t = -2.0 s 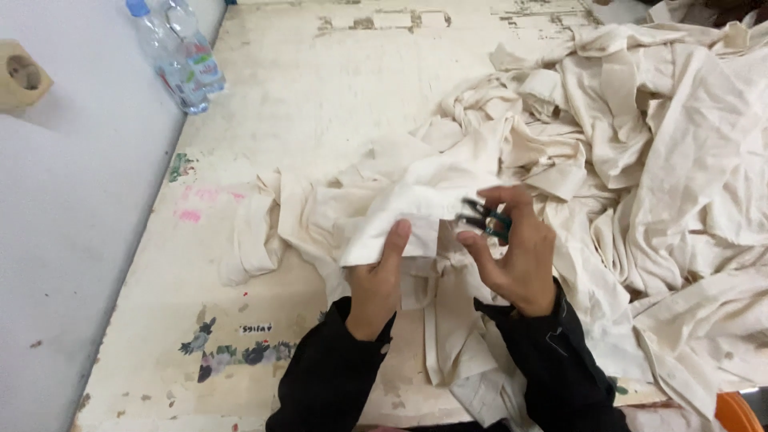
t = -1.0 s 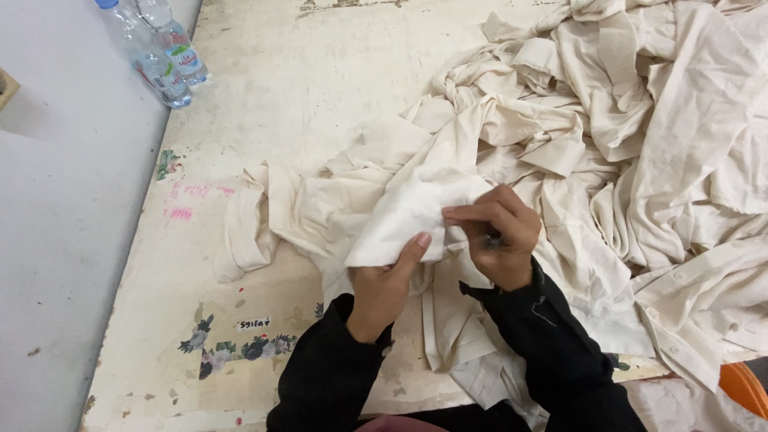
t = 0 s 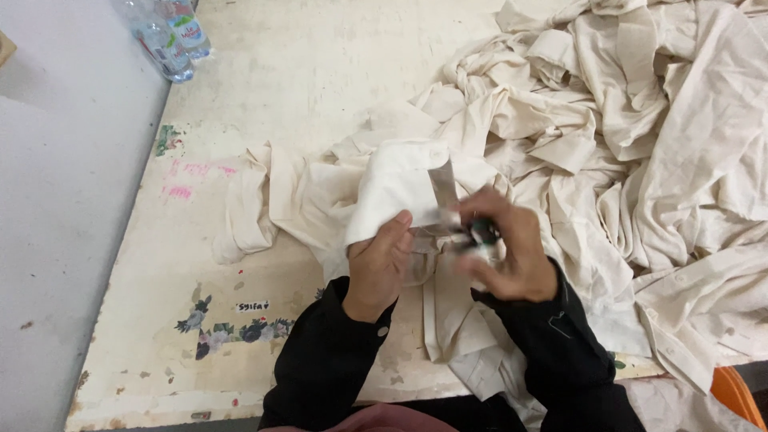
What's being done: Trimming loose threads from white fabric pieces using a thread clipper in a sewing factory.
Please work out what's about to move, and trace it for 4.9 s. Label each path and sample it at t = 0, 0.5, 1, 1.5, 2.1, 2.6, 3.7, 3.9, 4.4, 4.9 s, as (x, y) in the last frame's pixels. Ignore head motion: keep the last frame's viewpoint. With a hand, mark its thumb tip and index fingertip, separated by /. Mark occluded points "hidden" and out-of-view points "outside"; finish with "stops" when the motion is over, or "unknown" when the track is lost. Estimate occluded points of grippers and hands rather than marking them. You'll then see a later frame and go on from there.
black and teal thread clipper: (478, 234) (440, 230) (523, 202) (572, 173) (522, 230) (525, 201) (520, 246) (516, 231) (488, 217) (492, 241)
off-white collared shirt: (396, 216) (400, 214) (417, 218) (424, 201) (429, 229) (428, 228) (417, 227) (424, 228) (414, 229) (412, 229)
left hand: (410, 204)/(413, 189) (412, 207)/(408, 190) (439, 231)/(446, 224) (351, 195)/(345, 176) (466, 245)/(453, 222) (448, 234)/(449, 212) (453, 246)/(447, 217) (458, 245)/(456, 220) (451, 243)/(446, 221) (463, 255)/(463, 223)
right hand: (454, 269)/(447, 212) (435, 231)/(435, 222) (488, 183)/(483, 196) (545, 149)/(546, 167) (478, 193)/(486, 196) (506, 205)/(519, 178) (481, 231)/(481, 228) (486, 209)/(477, 217) (467, 220)/(477, 201) (453, 251)/(477, 229)

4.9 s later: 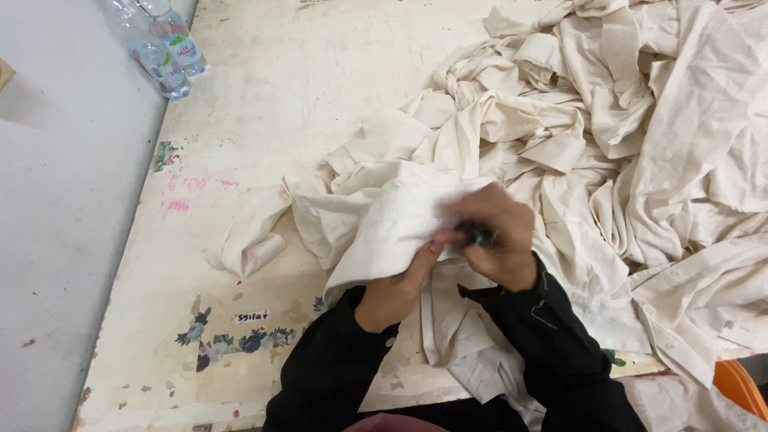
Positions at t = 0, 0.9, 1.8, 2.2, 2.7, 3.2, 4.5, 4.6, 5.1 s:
black and teal thread clipper: (474, 235) (483, 243) (465, 218) (457, 219) (480, 217) (517, 179) (502, 216) (482, 215) (455, 234)
off-white collared shirt: (398, 228) (398, 226) (395, 229) (395, 229) (397, 230) (402, 213) (425, 224) (423, 224) (420, 217)
left hand: (449, 251)/(448, 221) (422, 240)/(410, 198) (400, 249)/(398, 216) (404, 248)/(399, 212) (411, 250)/(399, 211) (392, 219)/(373, 177) (436, 271)/(438, 249) (431, 275)/(431, 233) (445, 288)/(452, 223)
right hand: (437, 247)/(460, 224) (440, 220)/(442, 208) (450, 216)/(452, 195) (442, 224)/(444, 203) (455, 215)/(462, 197) (485, 157)/(482, 134) (482, 232)/(478, 206) (463, 230)/(472, 194) (446, 242)/(451, 220)

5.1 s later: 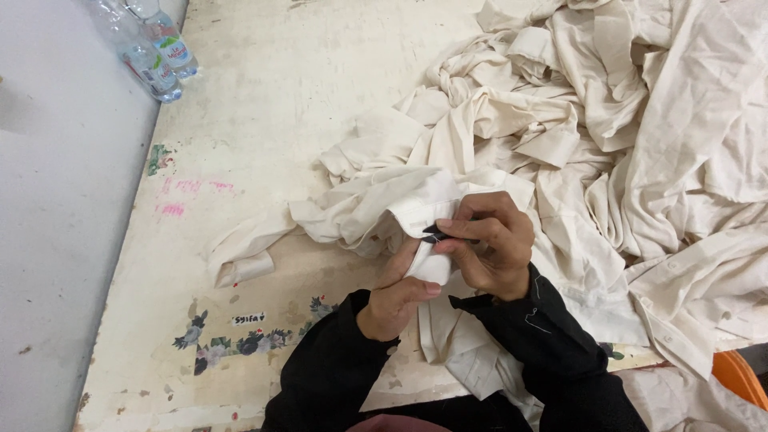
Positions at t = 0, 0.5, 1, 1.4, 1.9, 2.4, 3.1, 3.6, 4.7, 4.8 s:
black and teal thread clipper: (444, 233) (443, 235) (428, 258) (494, 227) (535, 217) (514, 233) (466, 229) (461, 232) (440, 245) (439, 246)
off-white collared shirt: (410, 216) (411, 216) (410, 215) (426, 224) (449, 243) (438, 246) (428, 251) (432, 254) (411, 225) (411, 225)
left hand: (436, 287)/(443, 221) (431, 287)/(440, 224) (340, 237)/(420, 192) (423, 245)/(395, 192) (431, 254)/(433, 235) (428, 228)/(430, 245) (411, 218)/(420, 235) (424, 224)/(431, 233) (419, 235)/(403, 238) (417, 236)/(403, 238)
right hand: (435, 241)/(440, 219) (441, 238)/(444, 226) (401, 274)/(401, 230) (466, 221)/(464, 241) (507, 207)/(507, 229) (457, 213)/(465, 196) (442, 233)/(452, 206) (435, 229)/(439, 214) (427, 247)/(426, 235) (428, 247)/(426, 235)

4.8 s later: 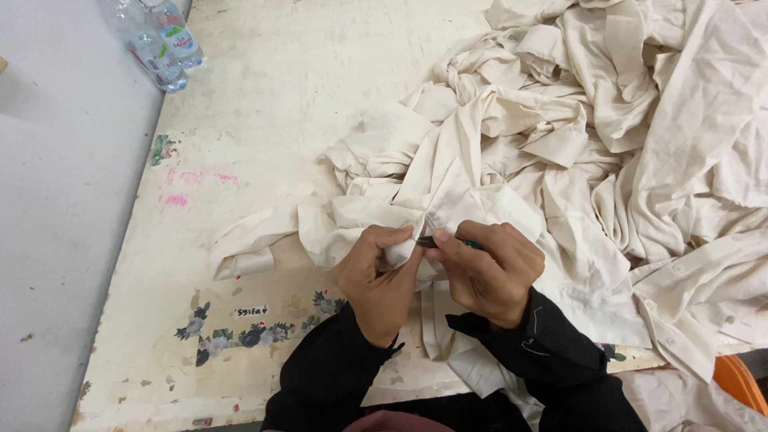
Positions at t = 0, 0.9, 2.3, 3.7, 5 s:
black and teal thread clipper: (446, 244) (515, 215) (469, 212) (456, 255) (453, 278)
off-white collared shirt: (418, 222) (424, 225) (400, 229) (411, 284) (410, 289)
left hand: (423, 234)/(409, 235) (353, 197)/(377, 187) (335, 192)/(364, 198) (420, 303)/(419, 287) (395, 266)/(392, 279)
right hand: (435, 245)/(433, 233) (468, 213)/(470, 203) (434, 229)/(437, 189) (431, 256)/(425, 244) (427, 283)/(428, 280)

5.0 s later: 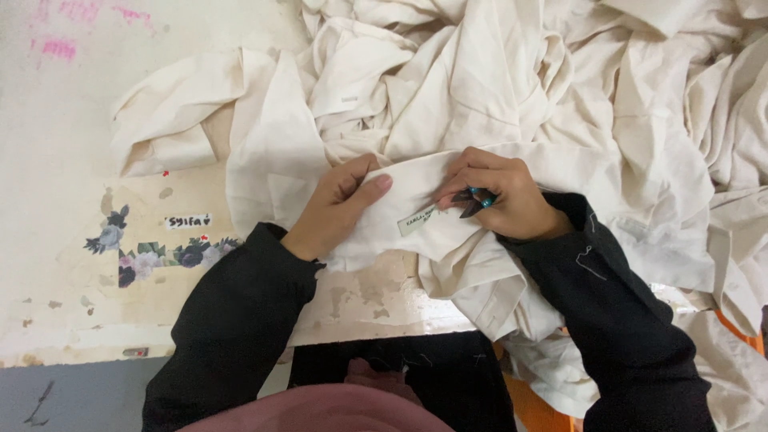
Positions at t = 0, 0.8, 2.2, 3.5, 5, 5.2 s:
black and teal thread clipper: (475, 199) (557, 162) (690, 256) (526, 166) (695, 95) (667, 106)
off-white collared shirt: (408, 210) (399, 185) (480, 199) (444, 220) (503, 179) (504, 171)
left hand: (389, 175)/(381, 193) (363, 163)/(342, 145) (496, 99)/(506, 117) (459, 105)/(468, 131) (479, 76)/(484, 109) (480, 77)/(489, 112)
right hand: (435, 203)/(436, 199) (523, 159)/(523, 165) (594, 223)/(565, 238) (504, 171)/(506, 128) (610, 112)/(674, 27) (591, 118)/(622, 55)

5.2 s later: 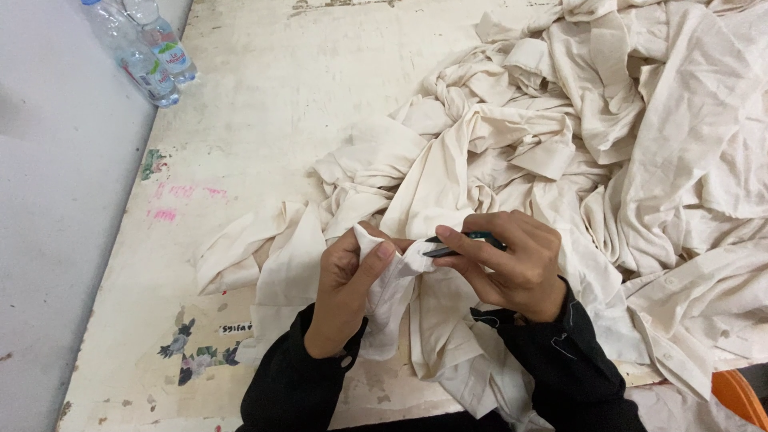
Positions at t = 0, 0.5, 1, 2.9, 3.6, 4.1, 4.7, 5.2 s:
black and teal thread clipper: (460, 245) (450, 249) (484, 237) (728, 201) (409, 319) (465, 278) (718, 158) (367, 317)
off-white collared shirt: (406, 274) (400, 275) (409, 272) (457, 228) (318, 296) (305, 333) (393, 274) (373, 277)
left hand: (388, 240)/(398, 251) (389, 242)/(396, 254) (399, 245)/(409, 256) (304, 229)/(304, 207) (210, 210)/(288, 193) (186, 296)/(205, 266) (185, 306)/(199, 259) (331, 270)/(327, 254)
right hand: (439, 250)/(435, 230) (427, 259)/(423, 236) (452, 255)/(455, 228) (683, 172)/(700, 152) (364, 320)/(373, 245) (414, 256)/(413, 248) (699, 179)/(695, 143) (339, 314)/(337, 298)

